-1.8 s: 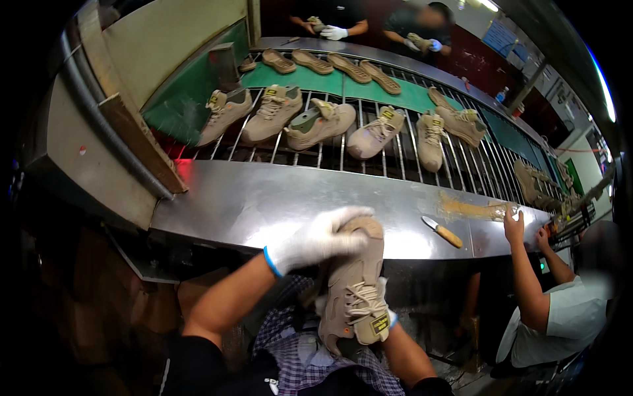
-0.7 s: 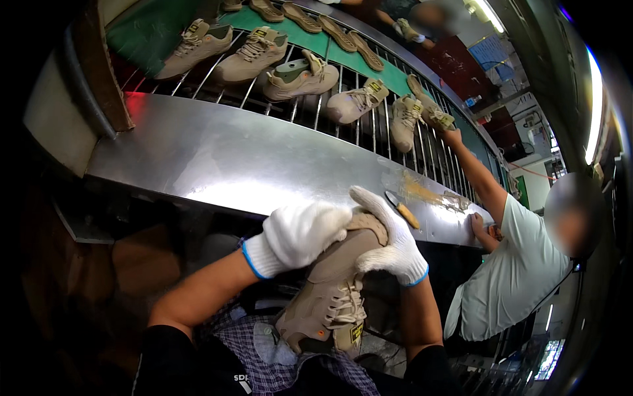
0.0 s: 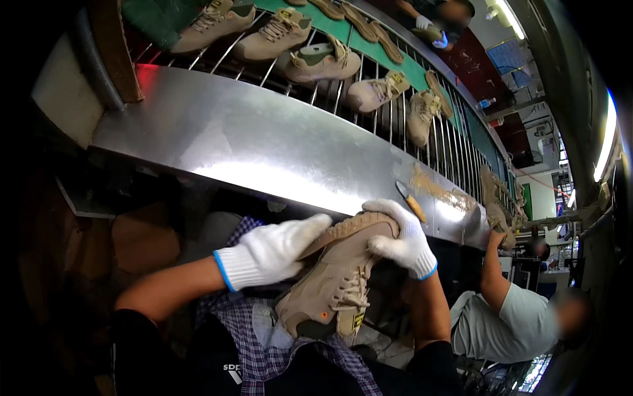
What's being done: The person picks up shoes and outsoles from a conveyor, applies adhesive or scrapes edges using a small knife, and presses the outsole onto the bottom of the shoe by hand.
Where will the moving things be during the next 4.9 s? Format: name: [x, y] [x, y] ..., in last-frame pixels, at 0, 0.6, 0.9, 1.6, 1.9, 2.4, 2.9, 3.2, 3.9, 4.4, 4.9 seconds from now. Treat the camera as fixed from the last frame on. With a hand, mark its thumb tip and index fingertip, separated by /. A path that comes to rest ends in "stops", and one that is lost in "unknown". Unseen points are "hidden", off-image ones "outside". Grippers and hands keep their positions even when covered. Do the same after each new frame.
beige lace-up shoe with tan outsole: [334, 277] [338, 274] [298, 223] [277, 234] [278, 234] [271, 229] [269, 232] [270, 231] [259, 226] [266, 234] [267, 232]
left hand: [304, 260]/[325, 215] [309, 276]/[333, 214] [288, 240]/[306, 126] [283, 209]/[298, 172] [285, 207]/[298, 171] [279, 204]/[295, 166] [282, 197]/[299, 159] [284, 188]/[300, 158] [285, 139]/[287, 140] [283, 132]/[294, 148] [275, 115]/[294, 140]
right hand: [367, 244]/[367, 208] [372, 236]/[366, 197] [331, 217]/[321, 183] [306, 230]/[318, 201] [308, 225]/[317, 204] [308, 207]/[320, 181] [301, 165]/[307, 160] [297, 228]/[312, 195] [293, 237]/[299, 194] [271, 211]/[296, 154] [272, 209]/[303, 138]

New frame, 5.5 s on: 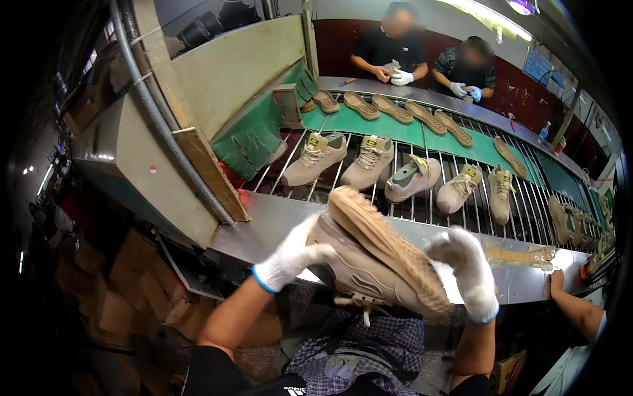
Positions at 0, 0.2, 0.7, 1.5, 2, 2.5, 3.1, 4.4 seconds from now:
beige lace-up shoe with tan outsole: [374, 257] [391, 250] [361, 255] [380, 278] [425, 259] [453, 241] [359, 245] [387, 262]
small wooden-handled knife: [489, 277] [489, 277] [489, 277] [489, 277] [489, 277] hidden hidden [443, 251]
left hand: [346, 258]/[353, 222] [382, 288]/[388, 215] [348, 264]/[340, 219] [371, 325]/[355, 264] [417, 297]/[381, 246] [450, 274]/[416, 234] [326, 257]/[306, 263] [352, 273]/[343, 230]
right hand: [452, 301]/[453, 223] [412, 301]/[423, 205] [465, 252]/[454, 225] [466, 282]/[453, 237] [450, 272]/[448, 244] [470, 211]/[454, 194] [492, 259]/[497, 249] [436, 258]/[439, 248]

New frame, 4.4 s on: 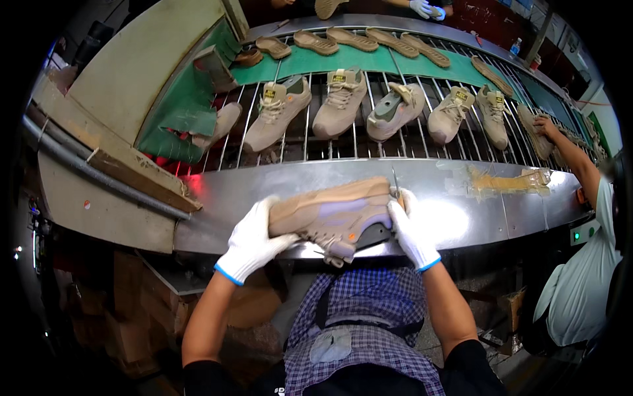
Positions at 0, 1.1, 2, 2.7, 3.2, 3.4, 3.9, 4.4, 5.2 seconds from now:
beige lace-up shoe with tan outsole: [331, 218] [339, 211] [326, 207] [331, 207] [370, 283] [365, 276] [360, 287] [566, 145] [545, 133]
small wooden-handled knife: [398, 193] [373, 209] [400, 212] [466, 194] stops
left hand: [293, 239]/[273, 196] [320, 192]/[325, 179] [379, 222]/[382, 178] [278, 178]/[280, 170] [372, 210]/[370, 219] [374, 208]/[374, 219] [365, 207]/[369, 205] [304, 209]/[306, 200] [271, 205]/[272, 197]
right hand: [391, 202]/[395, 188] [372, 223]/[384, 218] [398, 223]/[411, 219] [369, 181]/[369, 165] [382, 279]/[380, 278] [377, 276]/[382, 274] [378, 276]/[371, 253] [599, 150]/[601, 156] [508, 97]/[505, 97]

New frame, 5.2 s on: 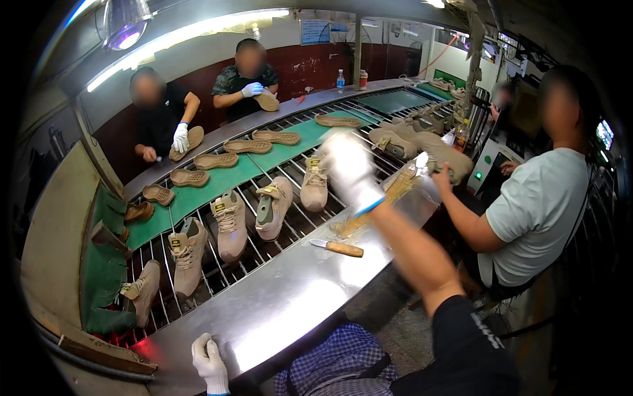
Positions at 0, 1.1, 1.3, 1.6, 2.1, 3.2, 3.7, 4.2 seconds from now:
tan rubber outsole: [247, 147] [247, 147] [247, 147] [247, 147] [247, 147] [260, 150] [205, 223] [214, 344]
tan rubber outsole: [158, 194] [158, 194] [158, 194] [158, 194] [158, 194] [164, 195] [165, 284] [179, 355]
left hand: [212, 343]/[209, 336] [220, 354]/[214, 350] [219, 355]/[213, 350] [218, 355]/[212, 352] [196, 344]/[190, 338] [179, 207]/[174, 204] [177, 327]/[166, 312] [225, 383]/[207, 376]
right hand: [326, 154]/[325, 155] [221, 306]/[224, 301] [220, 306]/[223, 302] [219, 307]/[221, 302] [216, 296]/[214, 289] [271, 158]/[275, 150] [242, 275]/[230, 254] [234, 340]/[224, 323]

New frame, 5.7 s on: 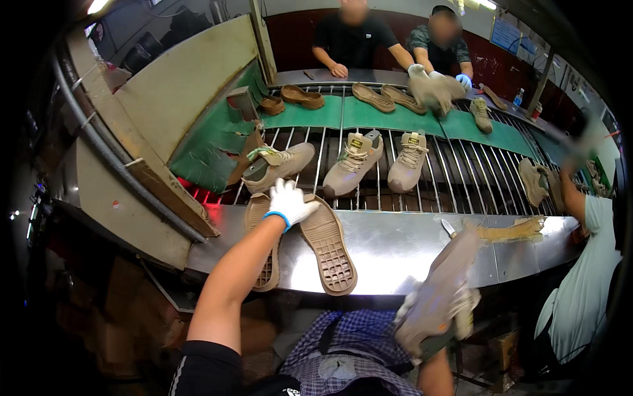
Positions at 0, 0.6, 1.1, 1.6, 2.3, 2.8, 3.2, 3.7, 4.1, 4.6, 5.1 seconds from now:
beige lace-up shoe upper: [438, 295] [398, 326] [368, 343] [357, 348] [357, 346] [353, 345] [370, 342] [367, 336] [374, 349] [367, 358] [367, 358]
tan rubber outsole: [328, 246] [344, 326] [348, 307] [365, 315] [373, 318] [371, 315] [373, 310] [327, 339] [351, 329] [344, 328] [329, 338]
left hand: [318, 207]/[301, 187] [328, 315]/[346, 285] [366, 280]/[371, 287] [369, 291]/[372, 301] [375, 298]/[378, 303] [370, 295]/[380, 296] [388, 292]/[397, 293] [378, 316]/[385, 271] [341, 352]/[344, 314] [358, 320]/[361, 312] [378, 295]/[371, 293]
right hand: [452, 297]/[420, 285] [419, 323]/[383, 324] [383, 344]/[367, 343] [377, 348]/[357, 347] [376, 343]/[358, 340] [373, 344]/[356, 343] [385, 341]/[367, 339] [390, 327]/[375, 326] [392, 316]/[394, 279] [371, 339]/[382, 277] [367, 334]/[379, 289]

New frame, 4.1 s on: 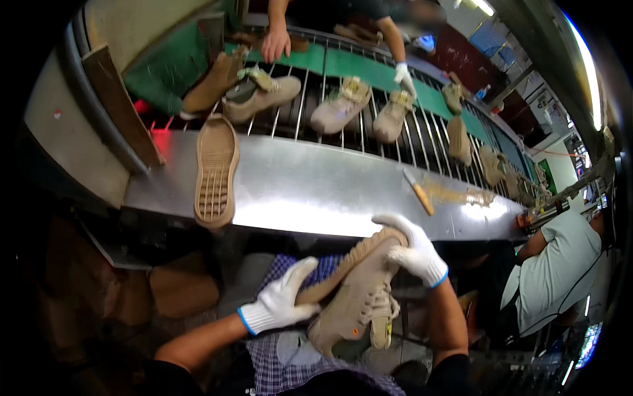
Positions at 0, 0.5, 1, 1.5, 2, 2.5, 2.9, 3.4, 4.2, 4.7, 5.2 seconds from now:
beige lace-up shoe upper: [356, 295] [352, 304] [348, 305] [347, 305] [346, 303] [340, 296] [341, 288] [342, 281] [304, 279] stops
tan rubber outsole: [346, 265] [347, 262] [320, 280] [322, 283] [343, 268] [335, 254] [327, 245] [330, 235] [329, 249] [338, 257] [329, 257]
left hand: [316, 301]/[319, 255] [342, 259]/[349, 247] [363, 231]/[351, 230] [349, 260]/[354, 237] [331, 283]/[353, 249] [355, 277]/[339, 223] [345, 273]/[332, 217] [340, 271]/[327, 209] [317, 210]/[313, 212] [317, 213]/[313, 211] [320, 238]/[312, 218]
right hand: [382, 252]/[376, 216] [368, 276]/[368, 210] [355, 274]/[361, 225] [369, 262]/[364, 234] [370, 264]/[365, 234] [342, 261]/[345, 227] [337, 255]/[350, 217] [346, 251]/[358, 186] [333, 263]/[341, 228] [338, 236]/[334, 212] [328, 273]/[335, 231]

